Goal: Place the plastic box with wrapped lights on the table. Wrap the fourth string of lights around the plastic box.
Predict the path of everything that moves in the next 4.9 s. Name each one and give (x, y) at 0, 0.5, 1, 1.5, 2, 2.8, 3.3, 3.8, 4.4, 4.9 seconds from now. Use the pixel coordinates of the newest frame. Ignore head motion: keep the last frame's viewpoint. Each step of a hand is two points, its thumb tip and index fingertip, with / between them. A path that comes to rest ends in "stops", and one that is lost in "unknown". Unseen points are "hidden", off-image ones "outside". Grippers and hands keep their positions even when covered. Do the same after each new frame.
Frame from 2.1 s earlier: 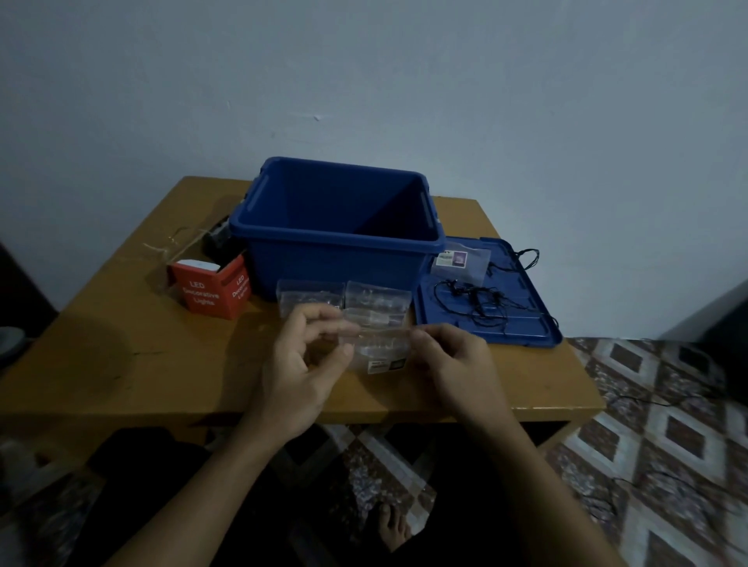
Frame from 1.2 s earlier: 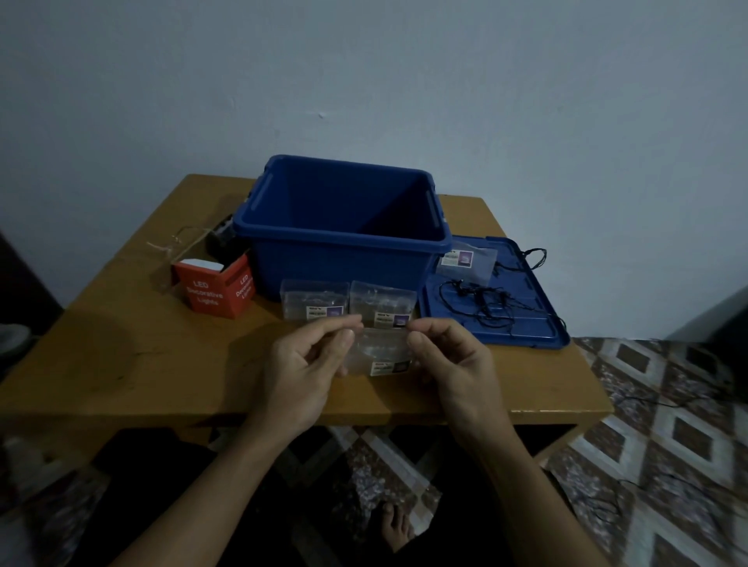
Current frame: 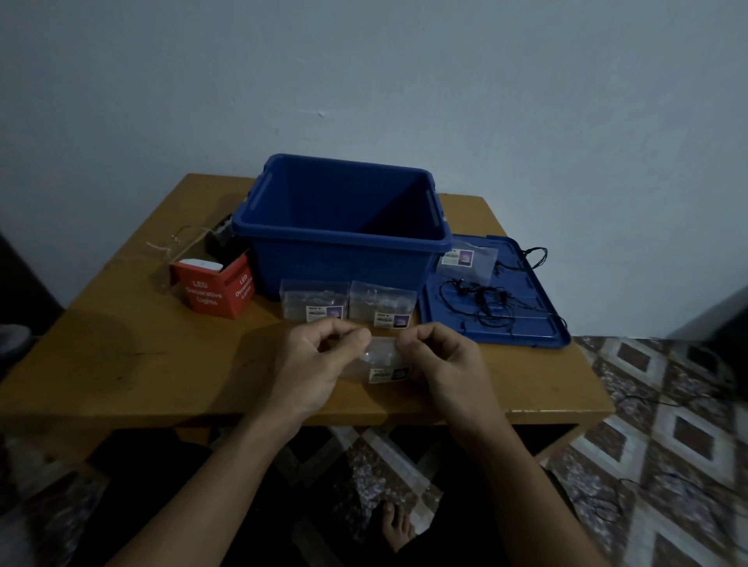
clear plastic box with label and wrapped lights: (381, 360) (356, 346) (317, 323) stops
string lights with clear plastic battery box: (222, 228) (222, 228) (222, 228) (222, 228) (222, 228) (222, 232) (222, 234) (151, 174) (461, 344) (616, 459)
left hand: (362, 331)/(368, 341) (320, 317)/(326, 332) (283, 300)/(283, 305) (263, 296)/(269, 303) (150, 204)/(164, 216) (182, 235)/(188, 228) (161, 213)/(165, 223) (88, 140)/(90, 171) unknown
right hand: (402, 336)/(397, 347) (394, 324)/(391, 342) (352, 292)/(352, 316) (356, 292)/(354, 315) (241, 216)/(241, 229) (208, 225)/(213, 213) (192, 204)/(186, 180) (150, 143)/(148, 103) (532, 332)/(522, 242) (723, 512)/(679, 388)

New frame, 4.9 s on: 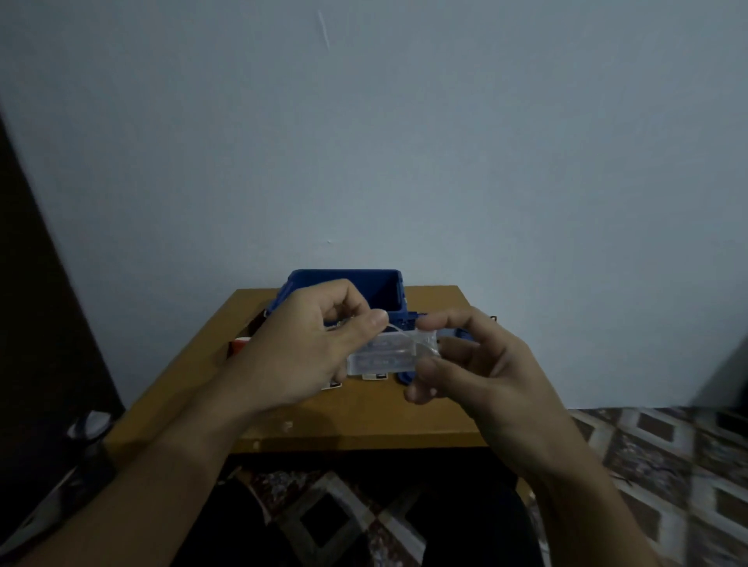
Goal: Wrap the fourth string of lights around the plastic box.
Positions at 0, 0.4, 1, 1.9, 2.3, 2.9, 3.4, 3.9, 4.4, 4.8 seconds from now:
string lights with clear plastic battery box: (392, 352) (411, 362) (422, 370) (424, 361) (425, 357) (436, 347) (434, 356) (428, 379) (406, 391) (409, 375)
left hand: (382, 309)/(367, 328) (395, 315)/(383, 334) (410, 319)/(400, 338) (423, 380)/(444, 390) (429, 382)/(451, 398) (428, 390)/(449, 373) (454, 395)/(460, 414) (441, 358)/(432, 373) (427, 358)/(420, 357) (414, 375)/(421, 366)
right hand: (423, 363)/(420, 331) (450, 357)/(438, 343) (451, 376)/(450, 355) (451, 372)/(444, 351) (451, 368)/(448, 346) (457, 360)/(459, 338) (452, 363)/(453, 340) (435, 381)/(431, 362) (434, 398)/(425, 379) (440, 389)/(432, 366)

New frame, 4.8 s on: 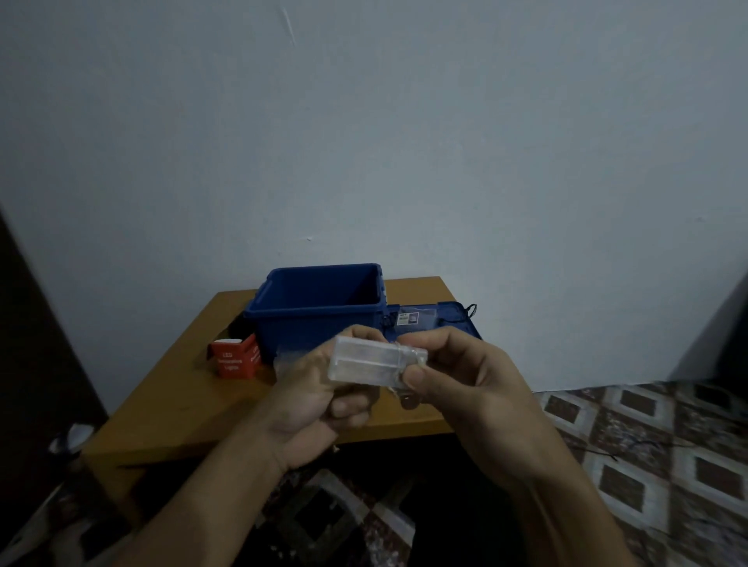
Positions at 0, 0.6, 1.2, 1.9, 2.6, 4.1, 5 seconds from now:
string lights with clear plastic battery box: (376, 364) (387, 346) (388, 345) (393, 346) (412, 336) (385, 367) (397, 343)
left hand: (381, 364)/(389, 355) (389, 368)/(401, 361) (377, 358)/(398, 379) (390, 370)/(415, 390) (407, 403)/(420, 392) (377, 373)/(384, 364) (390, 354)/(391, 412)
right hand: (405, 375)/(399, 354) (412, 359)/(408, 326) (412, 361)/(400, 330) (414, 355)/(414, 321) (433, 347)/(437, 326) (416, 375)/(411, 354) (419, 358)/(406, 332)

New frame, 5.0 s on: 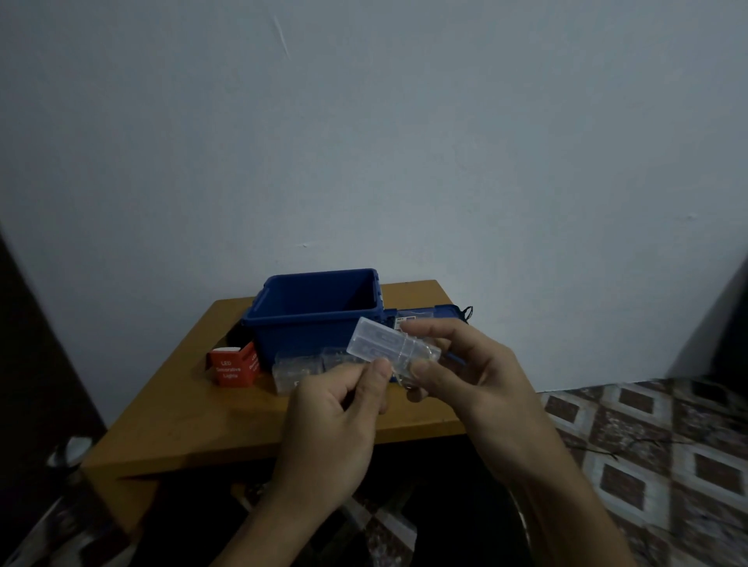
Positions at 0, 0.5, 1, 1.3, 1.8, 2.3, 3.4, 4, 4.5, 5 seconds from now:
string lights with clear plastic battery box: (393, 347) (394, 353) (413, 333) (423, 329) (396, 364) (389, 379) (401, 341) (400, 348) (421, 336) (414, 348)
left hand: (386, 358)/(388, 415) (402, 365)/(426, 403) (390, 367)/(418, 387) (398, 382)/(416, 382) (393, 333)/(394, 347) (405, 332)/(397, 342) (394, 367)/(409, 374) (397, 362)/(407, 374) (392, 368)/(409, 358) (403, 363)/(405, 380)
right hand: (415, 362)/(402, 336) (413, 366)/(407, 345) (431, 348)/(428, 321) (441, 345)/(439, 315) (418, 368)/(413, 351) (419, 384)/(408, 361) (420, 353)/(407, 321) (419, 360)/(402, 330) (438, 348)/(424, 316) (430, 356)/(413, 328)

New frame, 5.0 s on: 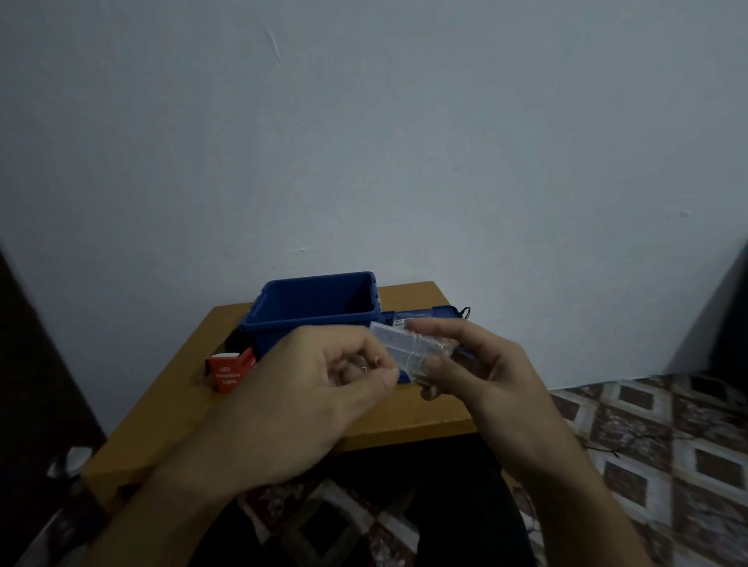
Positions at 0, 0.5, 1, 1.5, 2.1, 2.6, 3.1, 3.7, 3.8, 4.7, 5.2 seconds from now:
string lights with clear plastic battery box: (410, 350) (384, 385) (394, 373) (411, 341) (409, 342) (410, 348) (411, 347) (422, 329) (425, 328) (392, 374) (406, 345)
left hand: (399, 365)/(402, 381) (394, 345)/(389, 349) (384, 361)/(384, 362) (388, 357)/(403, 370) (392, 350)/(396, 397) (395, 354)/(378, 413) (402, 348)/(403, 395) (399, 356)/(403, 377) (396, 354)/(396, 380) (406, 321)/(395, 327) (396, 355)/(401, 343)
right hand: (426, 358)/(409, 330) (405, 389)/(406, 370) (423, 389)/(418, 364) (431, 357)/(430, 337) (426, 357)/(409, 323) (422, 363)/(406, 330) (428, 366)/(412, 336) (436, 347)/(429, 318) (439, 346)/(434, 317) (414, 383)/(398, 357) (428, 367)/(411, 338)

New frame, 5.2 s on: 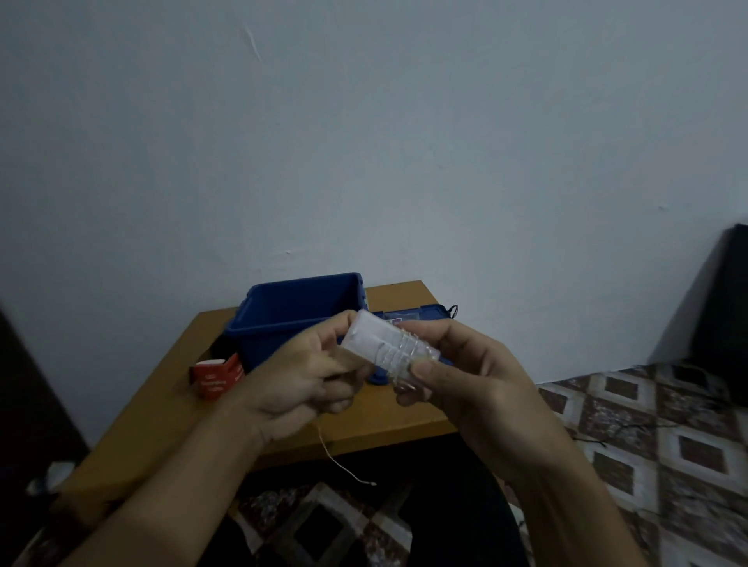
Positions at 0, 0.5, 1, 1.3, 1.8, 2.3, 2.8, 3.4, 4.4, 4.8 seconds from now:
string lights with clear plastic battery box: (390, 347) (398, 331) (398, 342) (398, 346) (409, 334) (411, 339) (383, 377) (403, 338) (403, 348) (402, 353)
left hand: (380, 357)/(385, 345) (372, 323)/(379, 345) (384, 333)/(389, 355) (382, 342)/(392, 354) (364, 352)/(394, 358) (377, 355)/(379, 383) (383, 320)/(379, 326) (373, 346)/(375, 347) (383, 337)/(388, 362) (380, 340)/(365, 389)
right hand: (411, 369)/(395, 340) (414, 348)/(405, 318) (410, 362)/(394, 317) (409, 363)/(397, 330) (423, 351)/(410, 319) (421, 352)/(411, 322) (403, 393)/(384, 362) (423, 362)/(404, 325) (418, 362)/(399, 330) (415, 361)/(391, 328)

